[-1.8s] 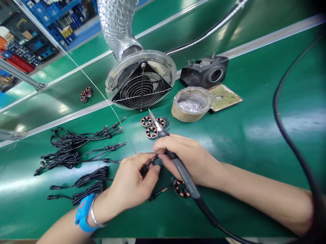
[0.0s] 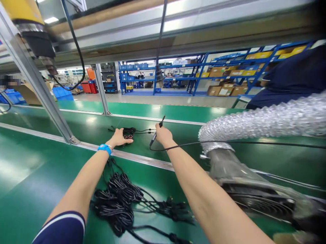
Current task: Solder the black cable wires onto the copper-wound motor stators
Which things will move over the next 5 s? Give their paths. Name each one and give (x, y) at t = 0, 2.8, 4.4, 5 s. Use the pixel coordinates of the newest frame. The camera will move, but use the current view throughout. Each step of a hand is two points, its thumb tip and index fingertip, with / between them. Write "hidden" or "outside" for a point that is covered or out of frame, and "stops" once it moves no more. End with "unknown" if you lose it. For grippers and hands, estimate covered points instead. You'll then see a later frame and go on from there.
soldering iron: (156, 134) hidden outside outside
coiled black cable: (127, 135) (122, 147) stops
coiled black cable: (128, 131) (122, 142) stops
left hand: (130, 137)/(126, 130) outside unknown

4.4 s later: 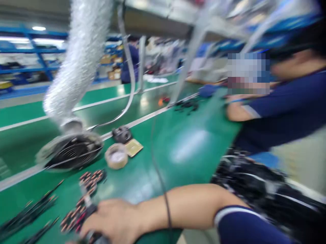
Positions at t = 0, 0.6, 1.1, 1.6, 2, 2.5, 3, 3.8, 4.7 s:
soldering iron: (93, 227) (103, 230) (112, 232) (111, 239) (111, 240) (109, 235) (115, 220) outside (108, 241)
copper-wound stator: hidden hidden (104, 235) (101, 241) (103, 238) (102, 237) (99, 235) hidden hidden

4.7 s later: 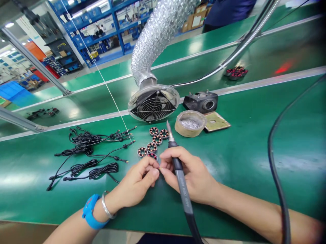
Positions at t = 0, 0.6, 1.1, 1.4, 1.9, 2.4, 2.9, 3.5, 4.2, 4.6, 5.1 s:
soldering iron: (181, 180) (175, 188) (176, 184) (174, 186) (224, 169) (225, 179) (224, 184) (225, 191) (224, 189) stops
copper-wound stator: hidden hidden (159, 171) (162, 170) (167, 167) stops
left hand: (157, 168)/(157, 173) (157, 173)/(156, 178) (157, 172)/(152, 178) (157, 169)/(151, 175) stops
right hand: (164, 168)/(162, 160) (159, 170)/(154, 167) (165, 169)/(153, 168) (163, 171)/(153, 170) (187, 160)/(175, 143) (192, 173)/(185, 171) (191, 179)/(182, 175) (197, 186)/(182, 178) (192, 183)/(182, 178) (193, 181)/(183, 176) (193, 179)/(183, 172)

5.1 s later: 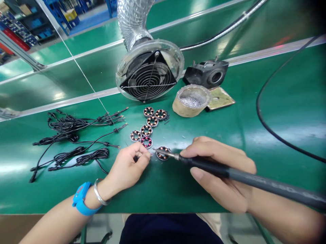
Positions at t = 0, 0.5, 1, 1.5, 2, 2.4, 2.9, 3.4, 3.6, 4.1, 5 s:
soldering iron: (237, 176) (182, 165) (182, 171) (184, 166) (184, 171) (182, 173) (181, 160) (239, 166) (241, 164) (237, 168) (211, 170)
left hand: (147, 155)/(147, 160) (149, 153)/(146, 159) (147, 155)/(148, 160) (152, 156)/(149, 163) (149, 158)/(148, 165) (156, 156)/(150, 163) (150, 154)/(147, 159) (150, 151)/(148, 159) stops
right hand: (194, 166)/(184, 160) (160, 151)/(153, 151) (161, 157)/(152, 157) (162, 153)/(152, 151) (163, 156)/(152, 154) (163, 157)/(153, 154) (161, 152)/(155, 142) (190, 156)/(175, 146) (195, 158)/(183, 156) (194, 161)/(180, 160) (174, 149)/(166, 144)

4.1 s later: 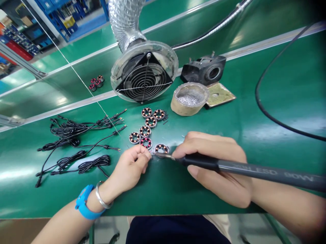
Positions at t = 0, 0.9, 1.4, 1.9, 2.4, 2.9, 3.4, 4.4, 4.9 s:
soldering iron: (234, 169) (208, 172) (189, 181) (187, 174) (182, 166) (202, 164) (236, 171) (240, 171) (240, 172)
left hand: (149, 153)/(148, 161) (149, 152)/(147, 164) (150, 157)/(149, 167) (157, 155)/(149, 164) (152, 155)/(145, 163) stops
right hand: (191, 162)/(177, 162) (171, 150)/(162, 147) (166, 161)/(153, 162) (164, 157)/(157, 157) (162, 154)/(154, 151) (172, 148)/(161, 142) (194, 166)/(180, 166) (200, 168)/(185, 168) (199, 168)/(183, 167)

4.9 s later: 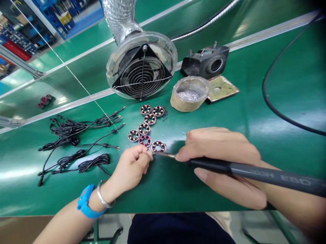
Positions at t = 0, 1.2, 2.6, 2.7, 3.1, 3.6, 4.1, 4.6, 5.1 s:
soldering iron: (242, 170) (179, 158) (182, 168) (182, 169) (178, 170) (184, 172) (175, 162) (176, 165) (180, 157)
copper-wound stator: (158, 147) (157, 147) (166, 158) (164, 160) (166, 160) (168, 161) (186, 186) stops
red-wound stator: (145, 141) (145, 141) (145, 141) (145, 141) (145, 141) (145, 141) (152, 151) (151, 157) (155, 150)
coiled black cable: (94, 163) (93, 162) (94, 162) (93, 162) (93, 162) (93, 176) stops
left hand: (151, 151)/(147, 164) (150, 153)/(148, 163) (148, 158)/(147, 166) (150, 158)/(149, 166) (151, 158)/(151, 165) (136, 166)/(146, 153) (137, 149)/(146, 148) (143, 157)/(141, 166) (146, 160)/(142, 161)
right hand: (199, 166)/(182, 166) (164, 151)/(152, 146) (167, 161)/(156, 153) (165, 162)/(155, 156) (160, 156)/(150, 157) (167, 165)/(153, 158) (160, 155)/(150, 148) (163, 158)/(150, 155) (159, 154)/(155, 142)

